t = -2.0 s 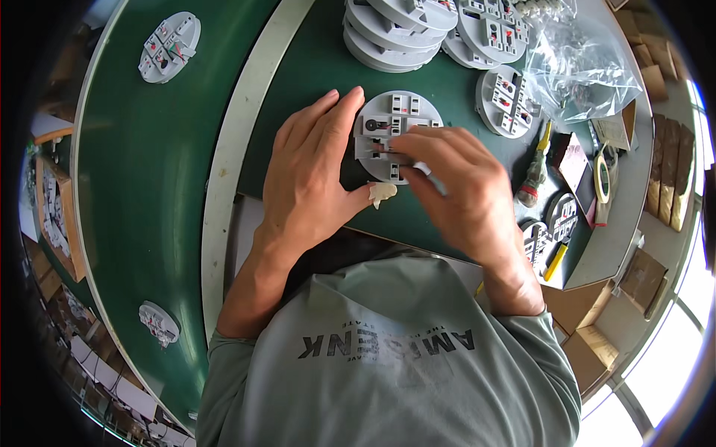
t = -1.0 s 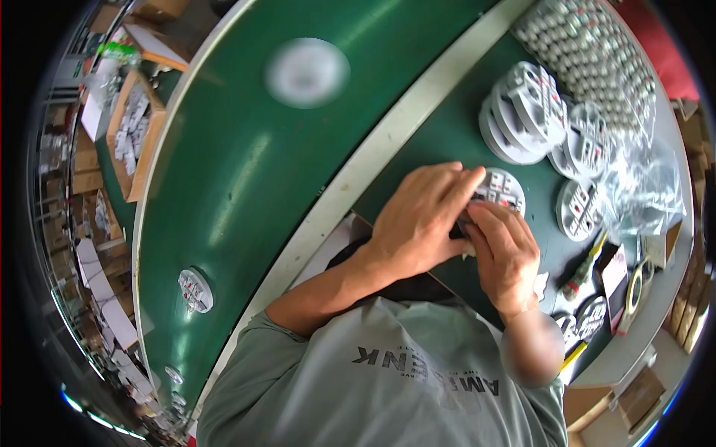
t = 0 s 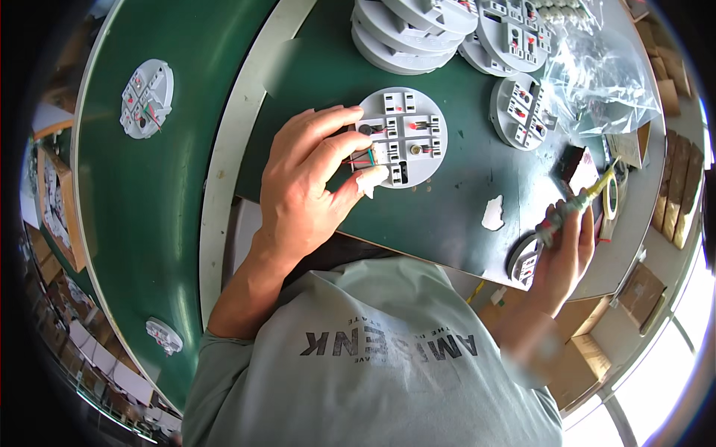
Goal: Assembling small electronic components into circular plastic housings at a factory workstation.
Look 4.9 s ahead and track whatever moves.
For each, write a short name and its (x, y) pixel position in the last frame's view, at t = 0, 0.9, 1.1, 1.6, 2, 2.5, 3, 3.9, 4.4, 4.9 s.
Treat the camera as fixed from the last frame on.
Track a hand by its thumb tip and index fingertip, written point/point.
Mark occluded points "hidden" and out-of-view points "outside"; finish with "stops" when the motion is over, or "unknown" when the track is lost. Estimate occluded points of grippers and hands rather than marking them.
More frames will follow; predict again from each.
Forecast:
round gray plastic housing: (398, 137) (405, 132) (403, 129) (402, 127) (411, 119) (397, 117) (401, 120) (395, 184) (402, 113) (403, 114)
glue tube with yellow tip: (572, 209) (450, 155) (511, 153) (456, 155) (545, 154) stops
clear plastic parts bag: (599, 87) (599, 87) (599, 87) (599, 87) (599, 87) (599, 87) (596, 90) (602, 81) (601, 73) (600, 70)
small white component with wires: (373, 156) (381, 138) (381, 138) (381, 138) (381, 138) hidden hidden hidden hidden hidden
left hand: (370, 169)/(365, 141) (376, 179)/(374, 93) (375, 177)/(373, 91) (378, 170)/(380, 86) (409, 144)/(417, 90) (412, 123)/(434, 115) (423, 140)/(422, 94) (387, 189)/(421, 137) (397, 42)/(383, 88) (396, 44)/(385, 85)
right hand: (564, 208)/(572, 190) (406, 167)/(431, 144) (470, 154)/(512, 132) (433, 144)/(459, 116) (543, 174)/(575, 156) (605, 109)/(605, 98) (564, 43)/(563, 45) (587, 33)/(586, 33) (582, 35)/(582, 38) (578, 32)/(587, 33)

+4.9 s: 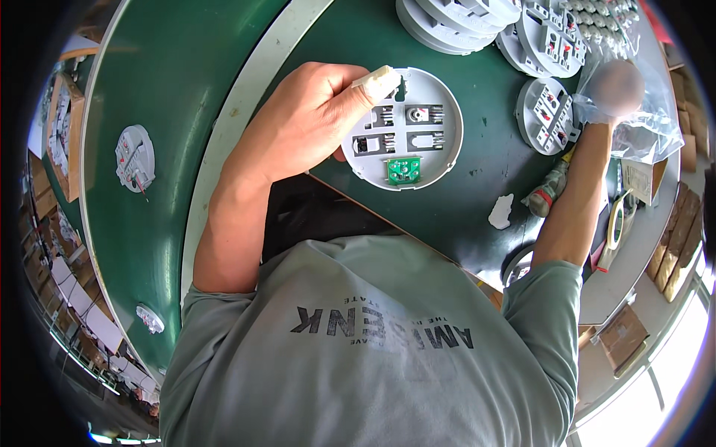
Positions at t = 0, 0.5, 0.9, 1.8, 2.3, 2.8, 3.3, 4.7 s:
round gray plastic housing: (402, 129) (394, 127) (392, 127) (395, 123) (306, 6) (134, 95) stops
clear plastic parts bag: (629, 112) (629, 111) (628, 108) (629, 110) (627, 115) (629, 111) (628, 112) (624, 98)
left hand: (393, 75)/(381, 109) (382, 77)/(371, 108) (381, 75)/(369, 108) (380, 77)/(356, 104) (247, 10)/(250, 10) (288, 169)/(291, 162) (304, 162)/(302, 136) (316, 82)/(315, 70)
right hand: (616, 58)/(625, 61) (617, 57)/(621, 58) (619, 56)/(620, 57) (618, 58)/(619, 59) (617, 65)/(621, 67) (620, 61)/(620, 60) (615, 63)/(617, 63) (610, 47)/(613, 48)

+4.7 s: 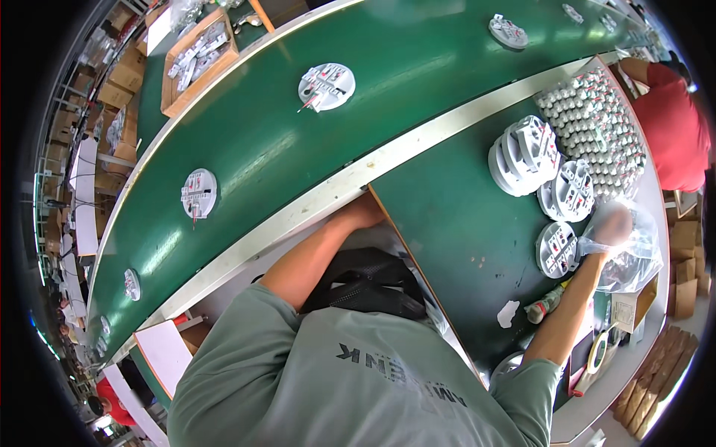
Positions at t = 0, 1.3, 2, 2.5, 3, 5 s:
round gray plastic housing: (508, 32) (508, 32) (508, 32) (494, 44) (461, 201) (475, 207)
clear plastic parts bag: (622, 246) (633, 249) (620, 257) (628, 261) (620, 268) (591, 197)
left hand: (397, 201)/(398, 192) (370, 206)/(378, 202) (435, 68)/(434, 72) (474, 28)/(476, 26) (445, 163)/(450, 158) (439, 236)/(470, 175)
right hand: (617, 207)/(620, 208) (623, 206)/(625, 205) (618, 220)/(622, 219) (621, 219)/(627, 221) (628, 245)/(630, 245) (481, 230)/(486, 217)

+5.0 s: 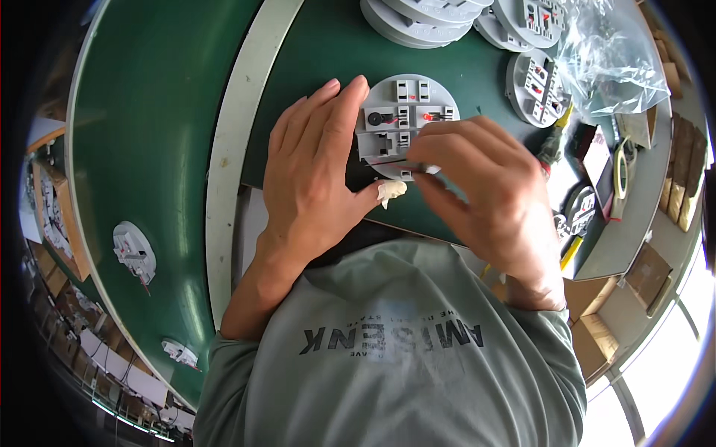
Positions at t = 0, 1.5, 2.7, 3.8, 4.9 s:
round gray plastic housing: (407, 125) (385, 112) (391, 96) (395, 98) (349, 140)
glue tube with yellow tip: (552, 145) (582, 180) (467, 120) (530, 150) (530, 150)
clear plastic parts bag: (610, 65) (610, 65) (610, 65) (594, 60) (606, 60)
small white component with wires: (423, 167) (357, 130) (357, 130) hidden hidden
left hand: (382, 175)/(368, 81) (364, 164)/(337, 74) (363, 149)/(351, 63) (393, 118)/(398, 94) (333, 139)/(331, 106)
right hand: (437, 159)/(434, 142) (549, 167)/(574, 142) (417, 114)/(450, 85) (588, 23)/(588, 15) (586, 2)/(592, 1)

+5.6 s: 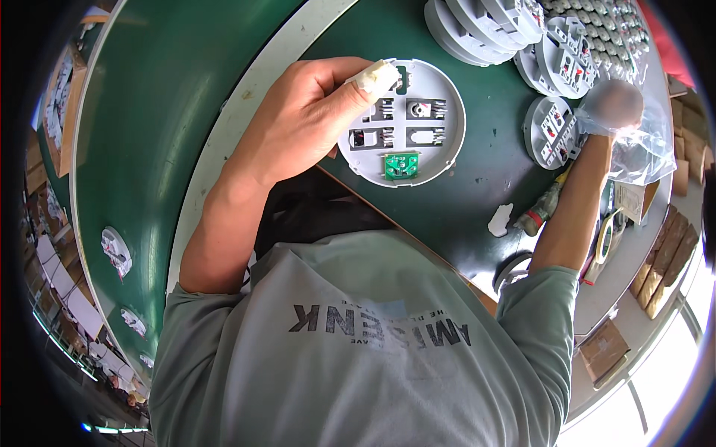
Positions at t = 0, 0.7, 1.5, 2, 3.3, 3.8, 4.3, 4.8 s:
round gray plastic housing: (402, 123) (395, 123) (394, 127) (404, 117) hidden (186, 29) stops
round gray plastic housing: hidden hidden hidden hidden outside outside (425, 138) (439, 128)
clear plastic parts bag: (628, 136) (626, 136) (624, 137) (628, 138) (618, 143) (616, 144) (612, 131) (605, 119)
left hand: (381, 80)/(383, 94) (376, 73)/(386, 89) (371, 78)/(383, 87) (382, 73)/(394, 84) outside outside (384, 112)/(395, 96) (408, 122)/(413, 82)
right hand: (615, 76)/(626, 86) (619, 81)/(625, 82) (621, 88)/(621, 84) (621, 85)/(624, 86) (613, 99)/(618, 101) (592, 104)/(601, 99) (606, 84)/(607, 79) (625, 103)/(623, 97)

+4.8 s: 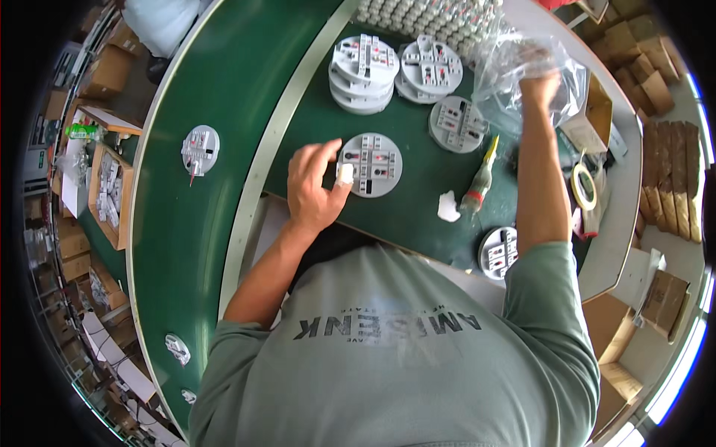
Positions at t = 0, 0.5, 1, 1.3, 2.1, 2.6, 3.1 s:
round gray plastic housing: (370, 165) (378, 162) (372, 168) (375, 168) (381, 176) (374, 177) (364, 176)
small white component with wires: hidden hidden hidden hidden (431, 140) (432, 141) (353, 183)
left hand: (349, 170)/(340, 144) (378, 197)/(365, 134) (376, 202)/(363, 142) (377, 204)/(363, 141) (378, 211)/(372, 147) (373, 211)/(361, 144) (346, 208)/(344, 142)
right hand: (531, 54)/(529, 50) (383, 178)/(383, 165) (383, 178)/(384, 159) (498, 17)/(511, 11) (436, 144)/(438, 125) (428, 153)/(433, 130) (360, 192)/(354, 177)

